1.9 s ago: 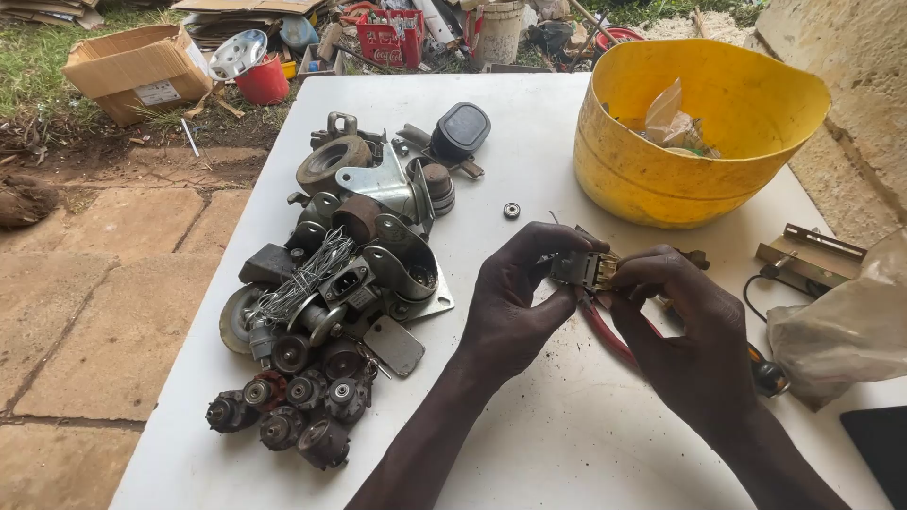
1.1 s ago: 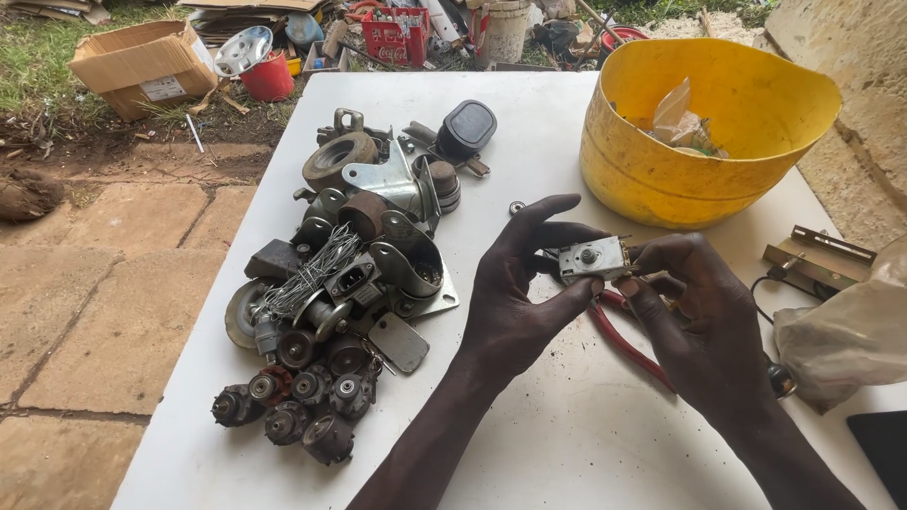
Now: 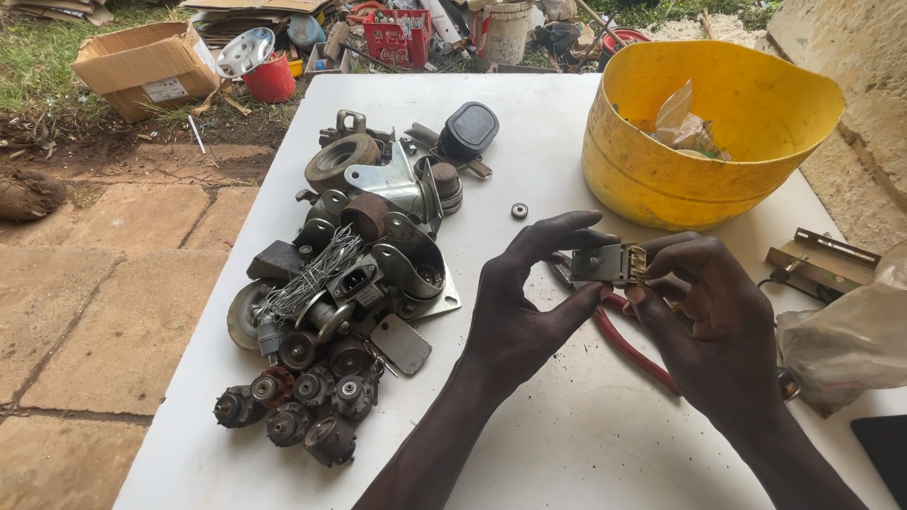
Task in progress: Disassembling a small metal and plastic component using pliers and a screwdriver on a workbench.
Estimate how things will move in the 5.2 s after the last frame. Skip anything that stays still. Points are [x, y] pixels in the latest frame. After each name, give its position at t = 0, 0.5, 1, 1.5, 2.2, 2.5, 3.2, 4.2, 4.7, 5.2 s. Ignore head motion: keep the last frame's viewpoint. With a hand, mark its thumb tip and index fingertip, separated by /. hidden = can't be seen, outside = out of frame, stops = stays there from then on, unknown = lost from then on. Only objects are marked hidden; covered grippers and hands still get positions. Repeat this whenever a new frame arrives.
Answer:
small silver switch with brass terminals: [607, 265] [605, 267] [574, 266] [525, 241] [522, 260] [506, 210] hidden hidden hidden hidden
left hand: [597, 286]/[598, 213] [610, 288]/[611, 244] [557, 267]/[555, 230] [510, 237]/[502, 210] [504, 266]/[500, 224] [484, 245]/[487, 204] [504, 251]/[514, 205] [585, 238]/[559, 184] [613, 233]/[565, 166] [601, 232]/[560, 172]
right hand: [632, 293]/[651, 273] [629, 291]/[642, 247] [592, 308]/[588, 258] [539, 280]/[535, 271] [573, 297]/[561, 282] [566, 241]/[559, 239] [488, 116]/[490, 92] [658, 252]/[641, 241] [667, 189]/[657, 174] [648, 159]/[631, 141]

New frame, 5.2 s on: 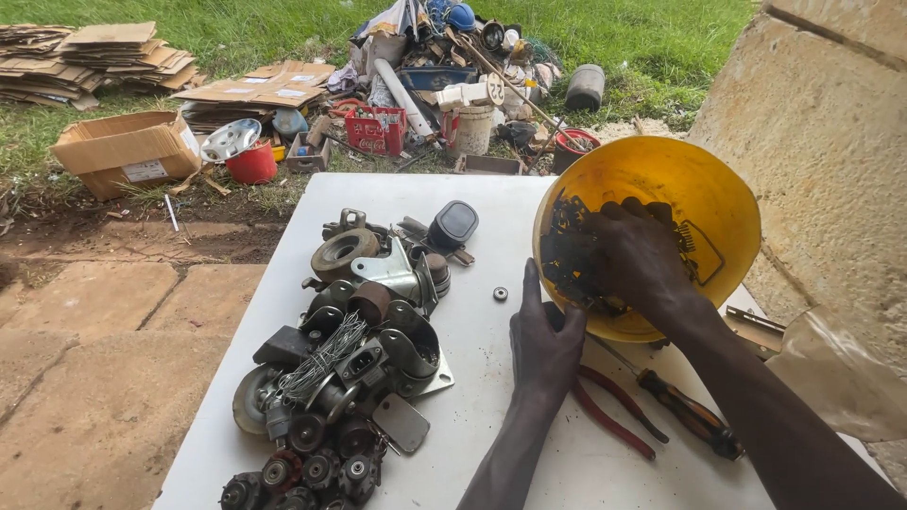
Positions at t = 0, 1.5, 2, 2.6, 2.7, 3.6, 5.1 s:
flat dark metal latch: hidden [638, 313] [571, 348] [555, 355] [561, 361] stops
left hand: [571, 310]/[533, 260] [588, 226]/[552, 236] [567, 355]/[577, 339] [551, 357]/[561, 349] [545, 351]/[563, 363] [557, 369]/[563, 375] [564, 375]/[556, 337]
right hand: [602, 249]/[587, 235] [659, 326]/[670, 305] [592, 354]/[587, 332] [581, 362]/[579, 350] [582, 363]/[581, 363] [592, 345]/[564, 344] [579, 368]/[568, 325]

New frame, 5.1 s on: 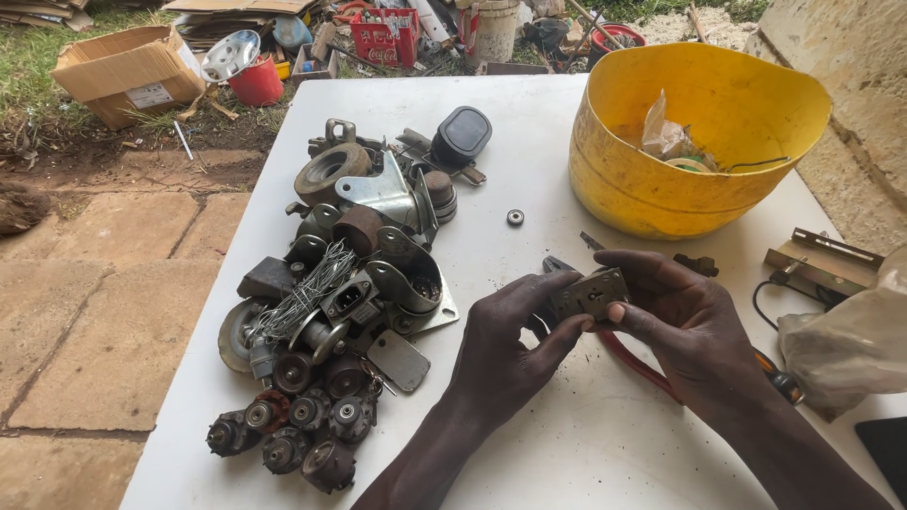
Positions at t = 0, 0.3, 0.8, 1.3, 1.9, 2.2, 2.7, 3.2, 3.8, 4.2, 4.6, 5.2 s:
flat dark metal latch: [590, 296] [581, 295] [519, 272] [504, 254] [508, 267] [508, 269] [496, 259] [500, 300] [489, 290] [439, 258] hidden hidden
screwdriver with black and orange handle: [767, 368] [767, 368] [667, 297] [669, 294] [652, 305] [649, 306] [632, 324] [644, 327] [567, 329] [598, 314] [713, 252] [697, 282]
left hand: [587, 321]/[579, 275] [583, 317]/[573, 269] [516, 267]/[517, 271] [502, 263]/[496, 256] [480, 250]/[524, 265] [481, 250]/[525, 266] [471, 255]/[519, 250] [491, 251]/[526, 288] [479, 229]/[493, 239] [395, 185]/[432, 189] [544, 227]/[571, 217] [547, 254]/[592, 231]
right hand: [606, 311]/[596, 259] [609, 310]/[592, 255] [643, 306]/[653, 292] [656, 286]/[651, 286] [638, 295]/[630, 300] [637, 293]/[627, 300] [615, 309]/[600, 325] [627, 288]/[613, 325] [563, 366]/[548, 327] [619, 297]/[591, 300] [699, 273]/[665, 261] [687, 309]/[657, 282]

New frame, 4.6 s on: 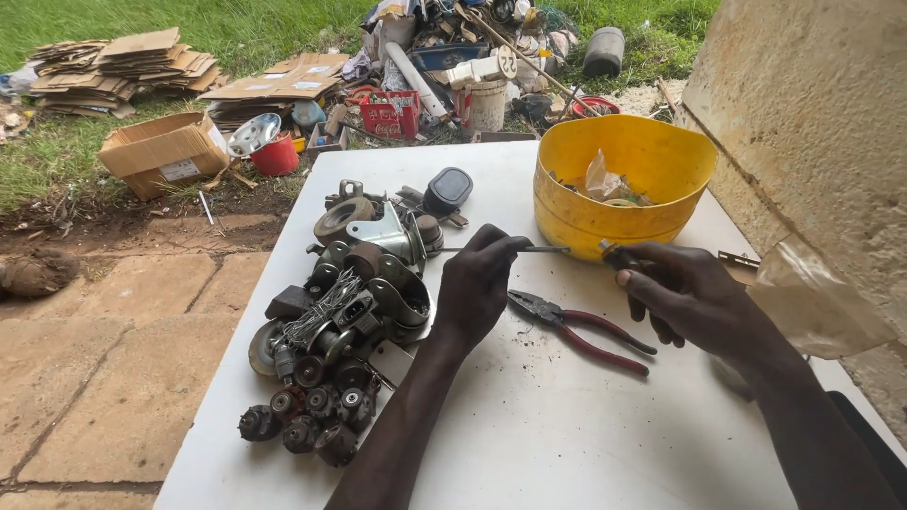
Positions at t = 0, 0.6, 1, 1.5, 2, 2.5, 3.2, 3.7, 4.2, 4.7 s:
flat dark metal latch: hidden hidden hidden hidden [480, 273] [474, 247] [473, 251] stops
screwdriver with black and orange handle: [602, 251] [598, 278] [580, 299] [569, 297] [563, 293] [563, 294] [550, 308] [553, 315] [577, 306] [570, 283]
left hand: [508, 252]/[528, 243] [515, 275]/[547, 255] [560, 303]/[583, 282] [518, 269]/[535, 267] [477, 242]/[475, 223] [470, 245]/[476, 232] [483, 252]/[470, 217] [480, 262]/[488, 237] [484, 265]/[468, 226] [475, 262]/[486, 248]
right hand: [621, 278]/[600, 273] [616, 306]/[597, 290] [584, 312]/[590, 337] [577, 306]/[568, 318] [572, 301]/[555, 302] [568, 312]/[554, 316] [555, 320]/[563, 349] [561, 323]/[544, 334] [571, 337]/[587, 319] [596, 311]/[603, 285]

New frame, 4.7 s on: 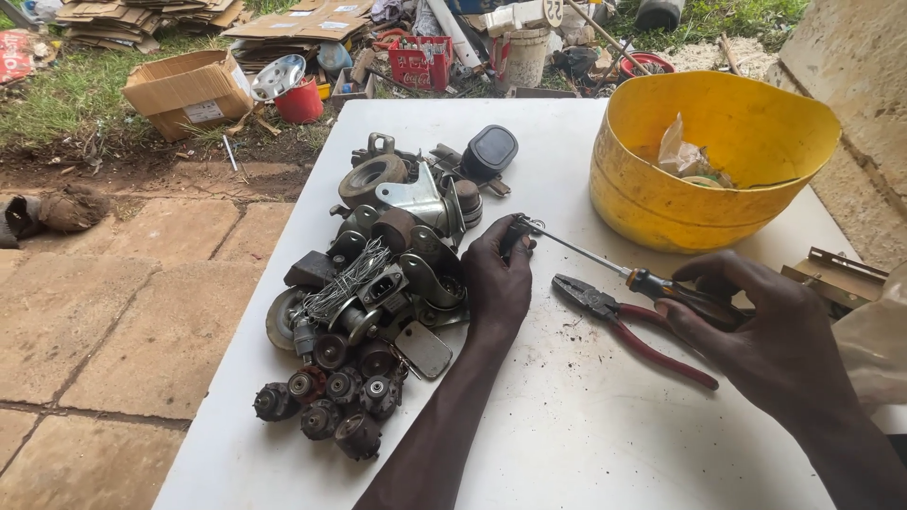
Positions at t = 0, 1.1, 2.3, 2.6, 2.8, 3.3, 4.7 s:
flat dark metal latch: [519, 232] [521, 233] [523, 235] [529, 234] [529, 233] [539, 244] [523, 235]
screwdriver with black and orange handle: [633, 278] [632, 297] [643, 302] [649, 301] [664, 299] [591, 215] [617, 295]
left hand: [517, 241]/[531, 225] [524, 242]/[526, 215] [529, 238]/[536, 214] [535, 228]/[541, 218] [532, 227]/[538, 218] [552, 235]/[563, 225] [528, 239]/[537, 215]
right hand: [664, 314]/[675, 284] [656, 300]/[666, 348] [649, 318]/[643, 336] [656, 319]/[649, 336] [676, 319]/[663, 336] [564, 226]/[562, 227] [615, 326]/[610, 334]

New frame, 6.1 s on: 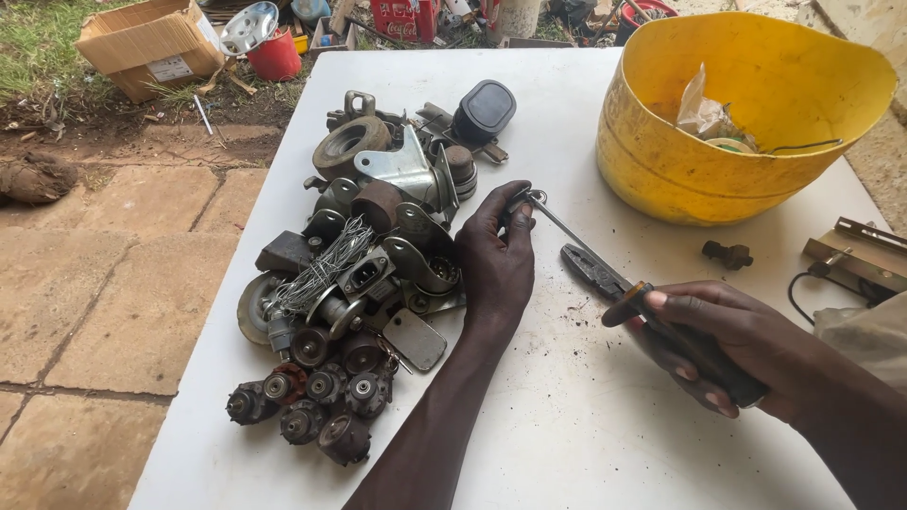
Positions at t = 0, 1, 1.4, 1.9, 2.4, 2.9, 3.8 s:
flat dark metal latch: [522, 204] [518, 203] [520, 203] [571, 217] [582, 227] [597, 224] [540, 222]
screwdriver with black and orange handle: [633, 293] [658, 265] [660, 274] [622, 203] [630, 206] [627, 212] [684, 189]
left hand: [522, 204]/[529, 185] [518, 211]/[522, 193] [517, 210]/[524, 194] [572, 221]/[577, 204] [577, 231]/[585, 208] [582, 234]/[596, 217] [531, 215]/[542, 188]
right hand: [647, 298]/[605, 331] [668, 284]/[691, 307] [666, 309]/[699, 301] [590, 211]/[592, 229] [587, 225]/[587, 224] [586, 230]/[583, 227] [650, 201]/[662, 213]

